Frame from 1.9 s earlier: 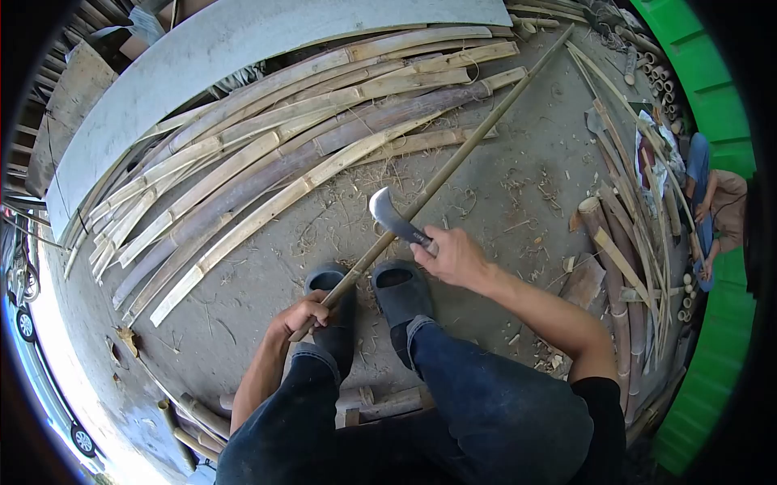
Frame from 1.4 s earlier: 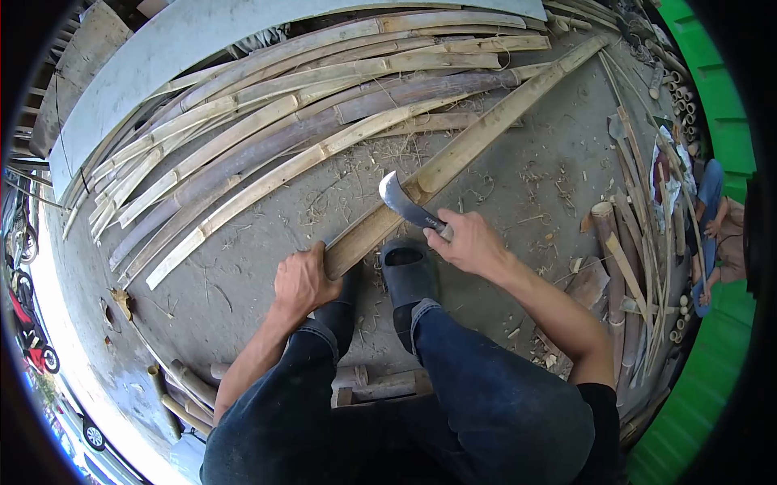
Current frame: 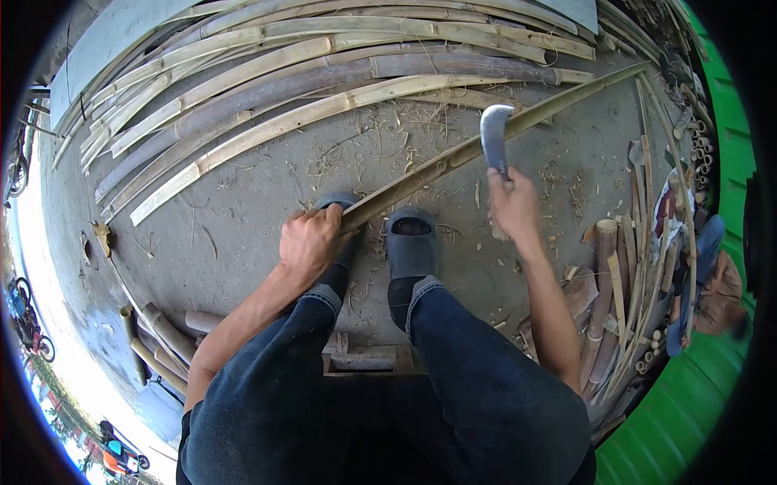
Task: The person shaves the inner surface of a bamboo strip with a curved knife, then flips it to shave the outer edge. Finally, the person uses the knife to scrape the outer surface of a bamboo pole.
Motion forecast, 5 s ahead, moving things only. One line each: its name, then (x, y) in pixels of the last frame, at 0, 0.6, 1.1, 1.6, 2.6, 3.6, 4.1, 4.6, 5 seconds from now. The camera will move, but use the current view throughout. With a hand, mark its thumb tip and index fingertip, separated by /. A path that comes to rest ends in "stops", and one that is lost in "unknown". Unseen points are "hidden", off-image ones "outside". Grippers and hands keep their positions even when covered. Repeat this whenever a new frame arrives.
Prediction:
curved knife with wooden handle: (497, 160) (490, 164) (472, 163) (461, 180) (491, 164) (526, 176) (738, 150) (373, 115) (464, 154)
long split bamboo strip: (478, 145) (477, 141) (473, 134) (474, 129) (480, 140) (554, 125) (715, 117) (306, 165) (254, 174)
left hand: (353, 232)/(332, 221) (361, 237)/(330, 217) (359, 233)/(327, 209) (354, 232)/(320, 203) (271, 172)/(267, 174) (330, 225)/(321, 207) unknown
right hand: (489, 173)/(491, 188) (482, 177)/(487, 187) (465, 180)/(470, 192) (447, 201)/(447, 203) (487, 145)/(487, 147) (522, 151)/(528, 128) unknown

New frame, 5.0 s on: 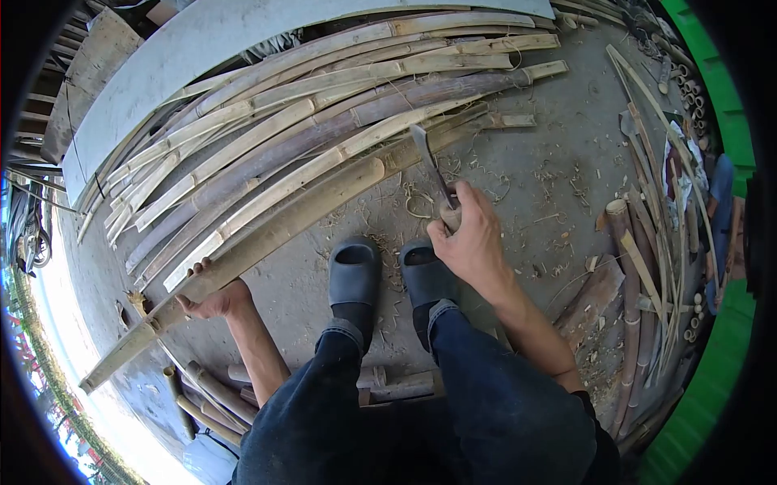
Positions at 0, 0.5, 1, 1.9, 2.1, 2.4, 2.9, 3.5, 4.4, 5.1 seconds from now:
curved knife with wooden handle: (439, 182) (493, 184) (460, 209) (459, 244) (465, 244) (472, 248) (476, 214) (495, 168) (513, 173) (492, 151)
long split bamboo strip: (270, 234) (297, 271) (301, 272) (307, 276) (307, 276) (304, 283) (274, 254) (273, 259) (270, 261) (284, 261)
left hand: (178, 295)/(192, 272) (183, 322)/(204, 301) (186, 314)/(208, 300) (177, 333)/(195, 311) (178, 341)/(190, 308) (173, 359)/(187, 325) (161, 365)/(168, 334) (163, 366)/(168, 335) (166, 368)/(170, 335) (182, 374)/(181, 338)
right hand: (439, 218)/(447, 190) (493, 208)/(504, 194) (468, 240)/(477, 229) (471, 275)/(480, 258) (475, 273)/(485, 256) (480, 277)/(491, 260) (483, 252)/(500, 218) (507, 194)/(514, 169) (522, 191)/(537, 169) (487, 137)/(520, 144)

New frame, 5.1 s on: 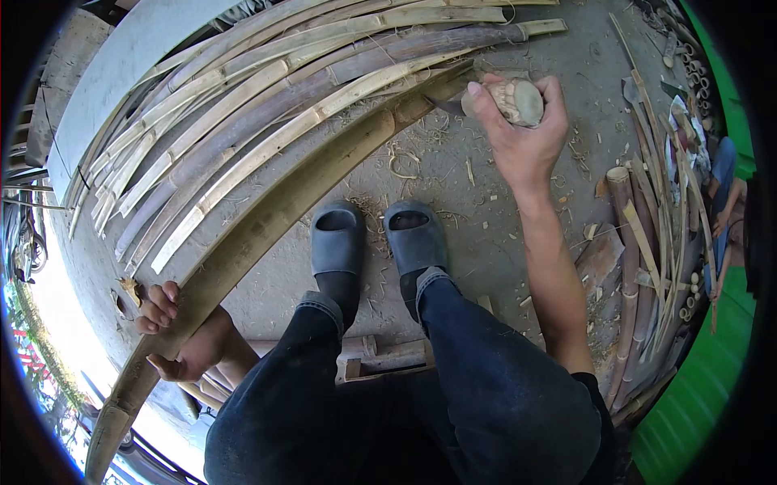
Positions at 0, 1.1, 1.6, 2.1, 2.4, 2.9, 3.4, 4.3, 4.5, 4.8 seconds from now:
curved knife with wooden handle: (480, 103) (485, 143) (458, 144) (493, 115) (419, 164) (500, 173) (487, 184) (478, 186) (499, 184) (468, 197)
long split bamboo strip: (250, 236) (263, 220) (263, 219) (259, 221) (275, 246) (288, 252) (282, 250) (298, 234) stops
left hand: (156, 366)/(152, 330) (156, 349)/(153, 319) (154, 335)/(154, 313) (146, 323)/(156, 311) (149, 320)/(164, 312) (167, 310)/(184, 301) (170, 310)/(186, 298) (223, 282)/(209, 256) (224, 280)/(208, 255) (220, 276)/(216, 256)
right hand: (473, 87)/(514, 96) (511, 139)/(543, 131) (467, 188)/(482, 157) (490, 136)/(508, 129) (429, 202)/(446, 175) (491, 200)/(503, 195) (489, 223)/(494, 209) (471, 209)/(474, 213) (484, 200)/(486, 204) (467, 219)/(471, 220)

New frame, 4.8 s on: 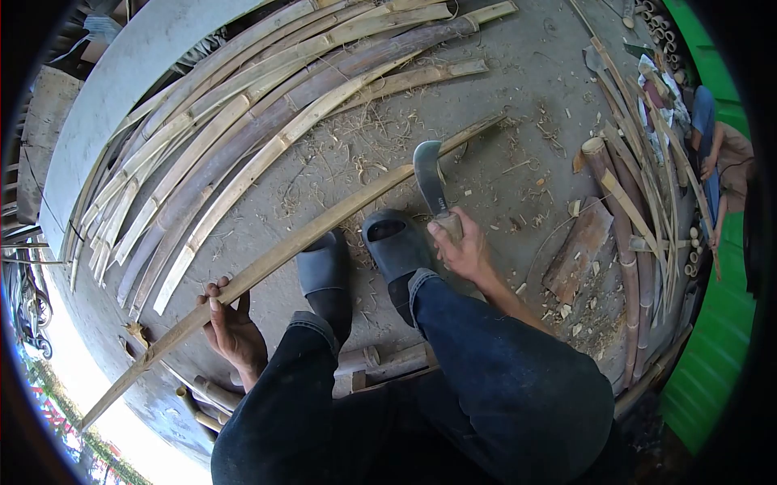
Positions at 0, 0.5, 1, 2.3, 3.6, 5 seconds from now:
curved knife with wooden handle: (436, 198) (440, 160) (483, 158) (388, 215) (387, 211) (523, 154)
left hand: (210, 308)/(205, 290) (208, 297)/(217, 287) (204, 297)/(215, 290) (208, 296)/(220, 289) (210, 294)/(222, 289) (189, 324)/(181, 303)
right hand: (437, 219)/(444, 219) (439, 187)/(452, 184) (475, 174)/(483, 184) (400, 247)/(419, 225) (396, 247)/(416, 228) (512, 180)/(532, 169)

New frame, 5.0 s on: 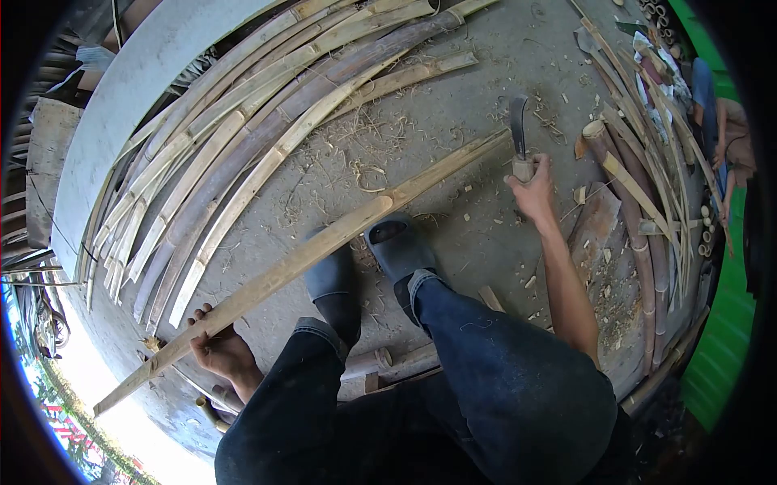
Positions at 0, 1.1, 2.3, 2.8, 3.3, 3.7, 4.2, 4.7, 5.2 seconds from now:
curved knife with wooden handle: (520, 144) (463, 182) (448, 151) (444, 169) (497, 134) (504, 149) (446, 172) (484, 164) (413, 195)
long split bamboo strip: (282, 273) (283, 285) (274, 284) (270, 289) (270, 292) (266, 301) (258, 296) (262, 301) (254, 298)
left hand: (199, 334)/(191, 315) (183, 355)/(179, 328) (174, 361)/(186, 343) (172, 366)/(185, 347) (168, 368)/(179, 348) (161, 396)/(171, 375) (149, 410)/(168, 391) (159, 414)/(173, 394) (156, 389)/(169, 369)
right hand: (510, 171)/(529, 159) (463, 216)/(479, 191) (467, 182)/(476, 159) (462, 197)/(469, 177) (503, 165)/(510, 148) (510, 180)/(519, 161) (462, 211)/(471, 184) (483, 207)/(494, 186) (418, 221)/(428, 202)

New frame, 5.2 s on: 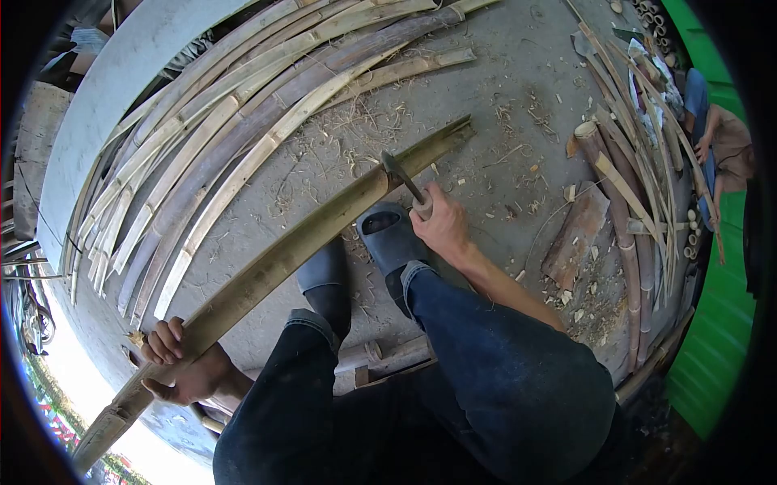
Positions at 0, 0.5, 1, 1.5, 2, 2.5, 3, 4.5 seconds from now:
curved knife with wooden handle: (409, 186) (440, 160) (482, 143) (484, 139) (512, 147) (491, 145) (400, 186) (405, 144)
long split bamboo strip: (248, 287) (246, 292) (251, 296) (256, 293) (253, 305) (244, 302) (243, 281) (206, 310)
left hand: (145, 387)/(158, 365) (147, 374)/(161, 356) (152, 385)/(165, 363) (153, 373)/(166, 350) (157, 420)/(154, 390) (156, 442)/(155, 412) (138, 377)/(149, 345) (138, 368)/(255, 235)
right hand: (413, 212)/(424, 193) (443, 193)/(451, 173) (485, 175)/(494, 151) (488, 173)/(498, 157) (518, 179)/(526, 164) (500, 181)/(506, 163) (422, 214)/(431, 191) (443, 240)/(473, 176)

